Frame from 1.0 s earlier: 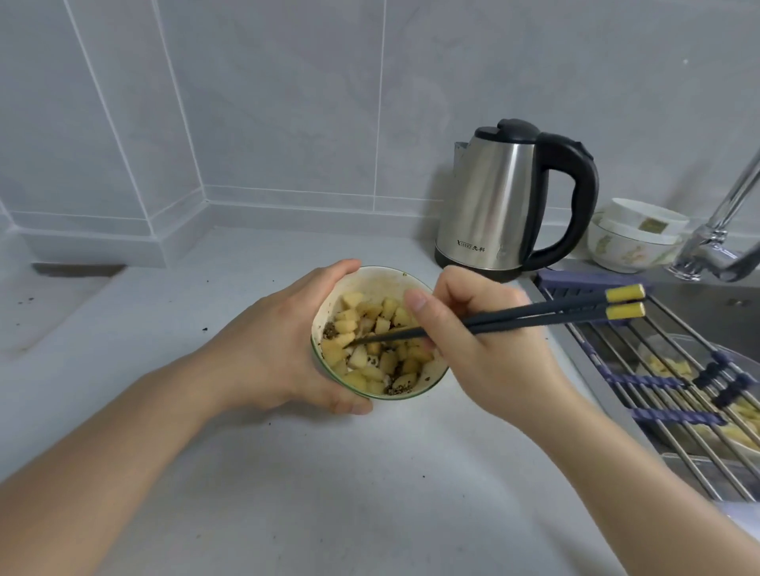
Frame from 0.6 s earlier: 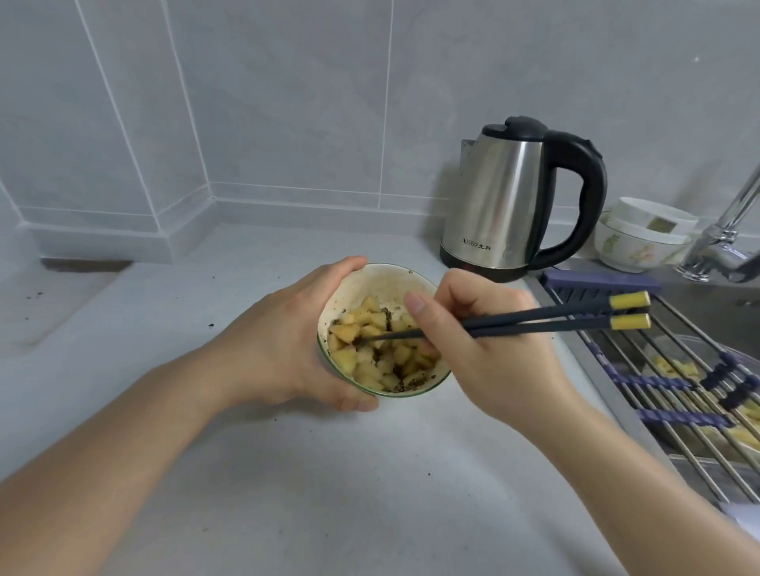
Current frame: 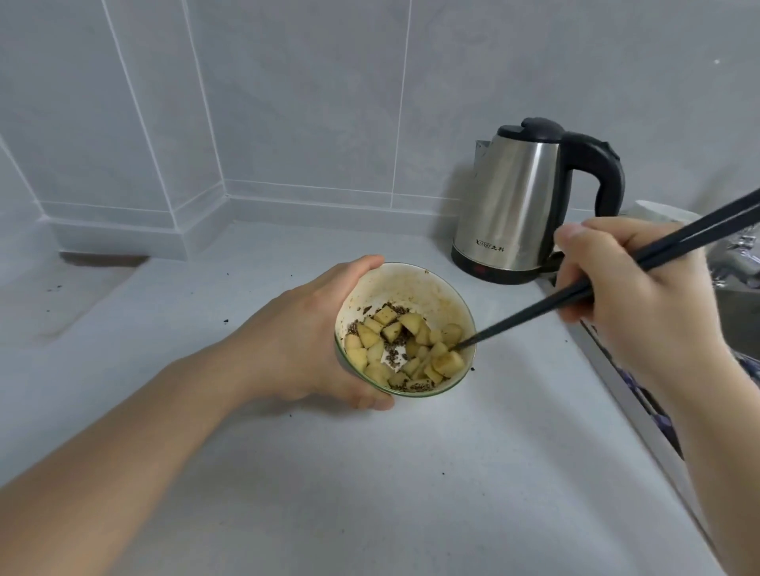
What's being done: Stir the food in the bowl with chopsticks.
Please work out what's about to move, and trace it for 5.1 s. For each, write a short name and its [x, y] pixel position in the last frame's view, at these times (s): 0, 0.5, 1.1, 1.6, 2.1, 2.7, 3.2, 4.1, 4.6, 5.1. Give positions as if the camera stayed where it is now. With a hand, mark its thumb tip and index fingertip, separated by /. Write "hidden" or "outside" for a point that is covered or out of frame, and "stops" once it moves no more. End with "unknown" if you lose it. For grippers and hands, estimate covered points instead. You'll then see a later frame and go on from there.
green-rimmed bowl of diced food: [405, 330] [405, 330] [405, 330] [404, 331] [404, 329] [404, 329] [398, 339] [384, 340] [383, 340] [395, 342]
pair of dark chopsticks with yellow ends: [617, 268] [583, 290] [592, 275] [613, 267] [592, 285] [589, 278] [622, 285] [457, 371] [443, 363] [443, 366]
left hand: [390, 418]/[393, 255] [388, 419]/[393, 257] [389, 419]/[393, 256] [388, 417]/[390, 257] [391, 417]/[395, 257] [393, 415]/[393, 256] [385, 402]/[382, 275] [374, 394]/[387, 293] [381, 394]/[391, 290] [370, 398]/[363, 275]
right hand: [564, 224]/[560, 284] [488, 256]/[497, 313] [501, 258]/[510, 313] [542, 240]/[546, 296] [504, 249]/[509, 302] [500, 266]/[509, 317] [559, 220]/[551, 276] [401, 341]/[403, 306] [391, 357]/[392, 301] [432, 391]/[441, 242]

